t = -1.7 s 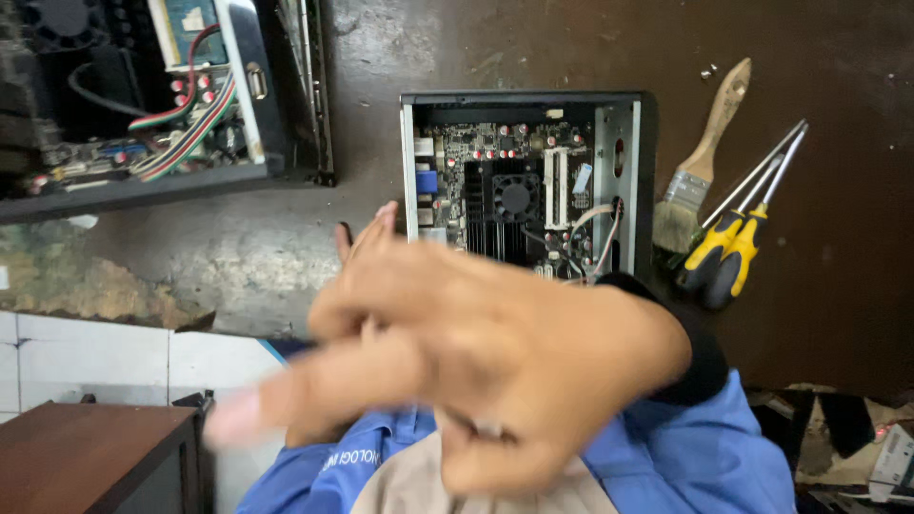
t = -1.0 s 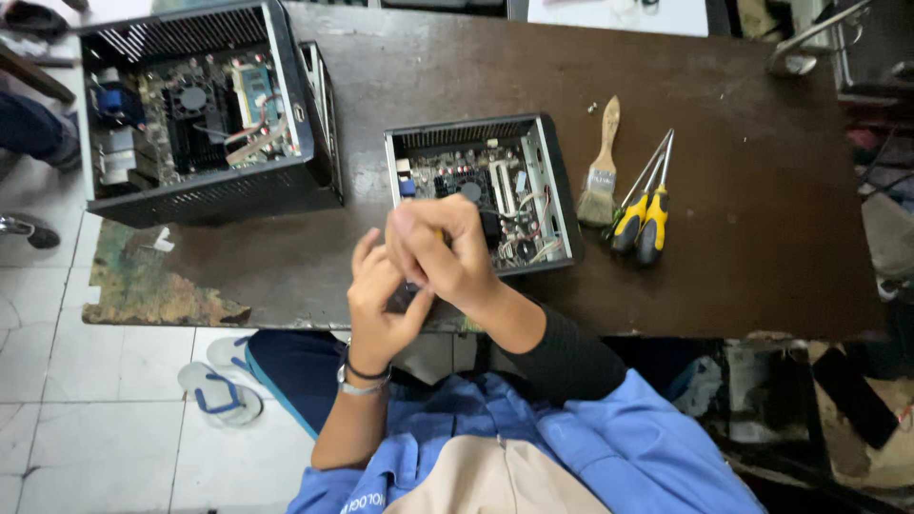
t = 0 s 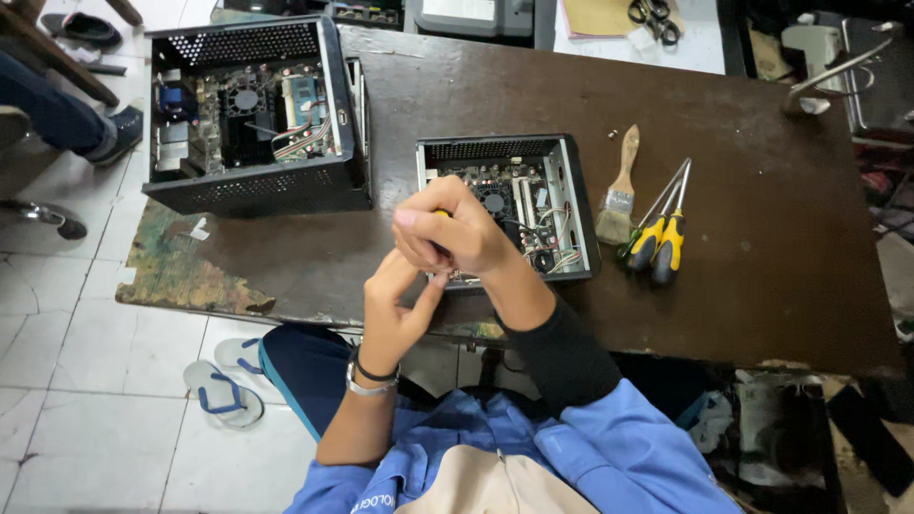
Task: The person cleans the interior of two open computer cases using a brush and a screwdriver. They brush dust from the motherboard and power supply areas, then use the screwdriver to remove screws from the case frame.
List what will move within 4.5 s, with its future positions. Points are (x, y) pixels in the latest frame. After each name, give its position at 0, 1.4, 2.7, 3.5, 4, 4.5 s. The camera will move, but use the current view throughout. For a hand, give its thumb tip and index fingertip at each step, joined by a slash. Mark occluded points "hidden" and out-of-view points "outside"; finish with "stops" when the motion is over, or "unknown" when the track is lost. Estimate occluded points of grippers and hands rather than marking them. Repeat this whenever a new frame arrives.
large yellow and black screwdriver: (441, 228) (437, 245) (502, 251) (727, 229) (836, 223) (746, 187)
left hand: (450, 274)/(447, 267) (439, 269)/(434, 269) (430, 272)/(427, 282) (458, 279)/(422, 230) stops
right hand: (393, 221)/(435, 267) (387, 235)/(397, 260) (401, 209)/(424, 256) (836, 136)/(773, 153) (671, 167)/(679, 176) (632, 160)/(643, 139)

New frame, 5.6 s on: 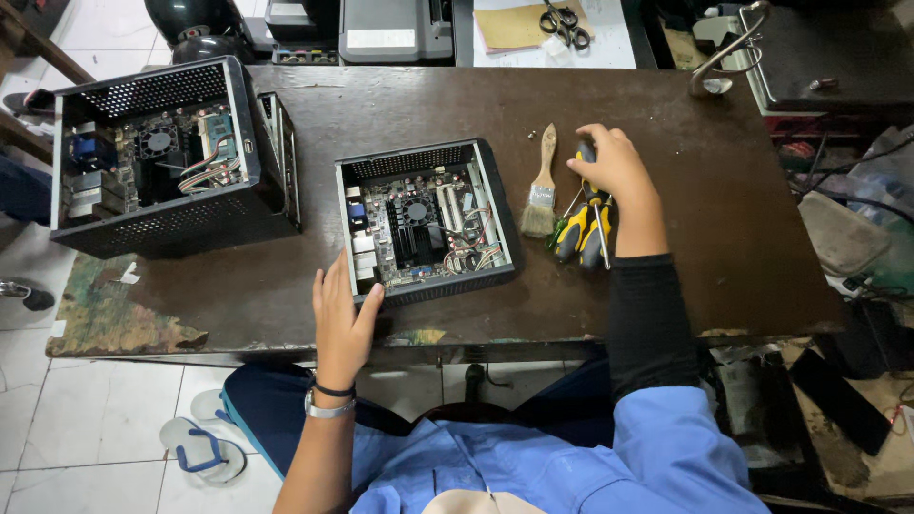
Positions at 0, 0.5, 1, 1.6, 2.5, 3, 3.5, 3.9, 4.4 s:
wooden-handled paintbrush: (543, 184) (545, 185) (594, 106) (445, 141) (463, 144) (471, 150) (479, 148) (483, 149) (464, 158)
large yellow and black screwdriver: (593, 197) (557, 170) stops
left hand: (382, 287)/(351, 247) (353, 172)/(345, 173) (376, 141)/(383, 149) stops
right hand: (569, 162)/(579, 133) (541, 154)/(564, 159) (615, 74)/(600, 90) (452, 152)/(454, 159) (469, 145)/(471, 150) (467, 157)/(468, 164) (476, 155)/(471, 161) (475, 160)/(473, 167) (459, 163)/(458, 171)

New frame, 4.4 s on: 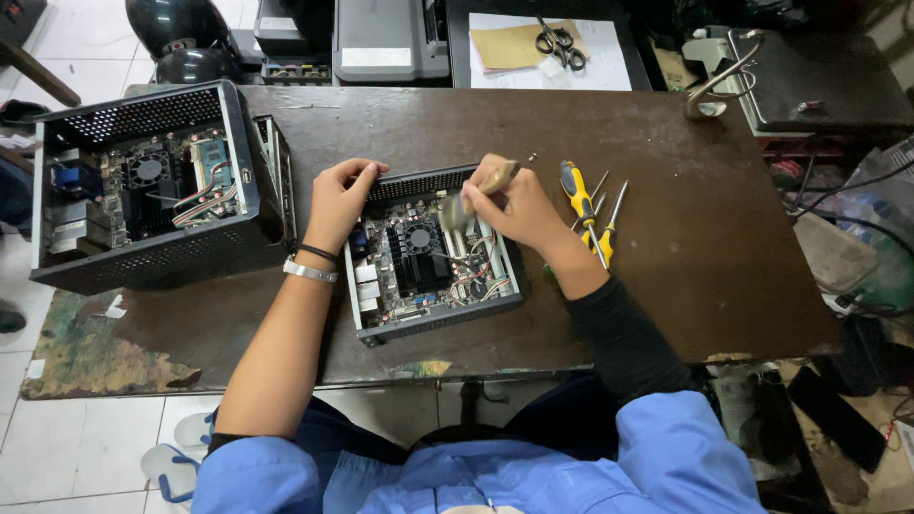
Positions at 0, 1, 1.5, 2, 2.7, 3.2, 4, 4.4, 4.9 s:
wooden-handled paintbrush: (480, 193) (524, 186) (520, 177) (509, 175) (478, 223) (463, 218) (459, 227) (475, 177) (457, 192)
left hand: (374, 167)/(384, 167) (492, 283)/(483, 268) (462, 272)/(461, 260) (448, 283)/(453, 265) (436, 314)/(439, 310) (439, 317)/(437, 309) (436, 324)/(433, 318) (367, 211)/(334, 177) (367, 153)/(359, 177)
right hand: (467, 190)/(465, 197) (517, 165)/(512, 181) (514, 162)/(507, 173) (502, 159)/(501, 168) (465, 218)/(465, 230) (439, 229)/(443, 239) (443, 223)/(439, 241) (466, 171)/(475, 171) (446, 192)/(453, 189)

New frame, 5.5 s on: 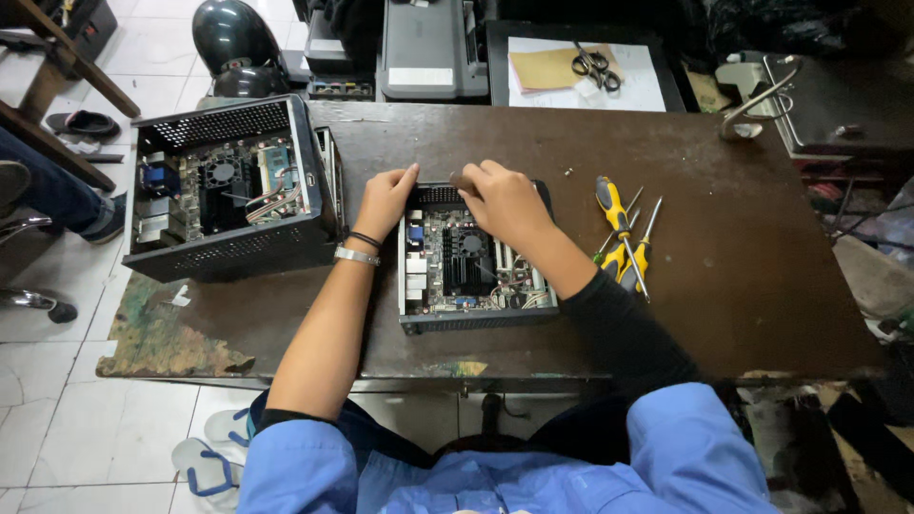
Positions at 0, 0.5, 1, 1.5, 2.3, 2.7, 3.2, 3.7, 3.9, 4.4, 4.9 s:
wooden-handled paintbrush: (463, 181) (476, 180) (482, 186) (475, 183) (476, 191) (478, 192) (466, 201) (457, 243) (464, 227) (465, 213) (460, 234)
right hand: (464, 196)/(470, 189) (475, 189)/(478, 188) (470, 190)/(481, 194) (469, 183)/(470, 183) (468, 183)/(469, 185) (470, 182)/(468, 187) (447, 210)/(451, 205) (446, 242)/(449, 241) (449, 225)/(454, 221) (454, 213)/(467, 221) (450, 228)/(454, 227)

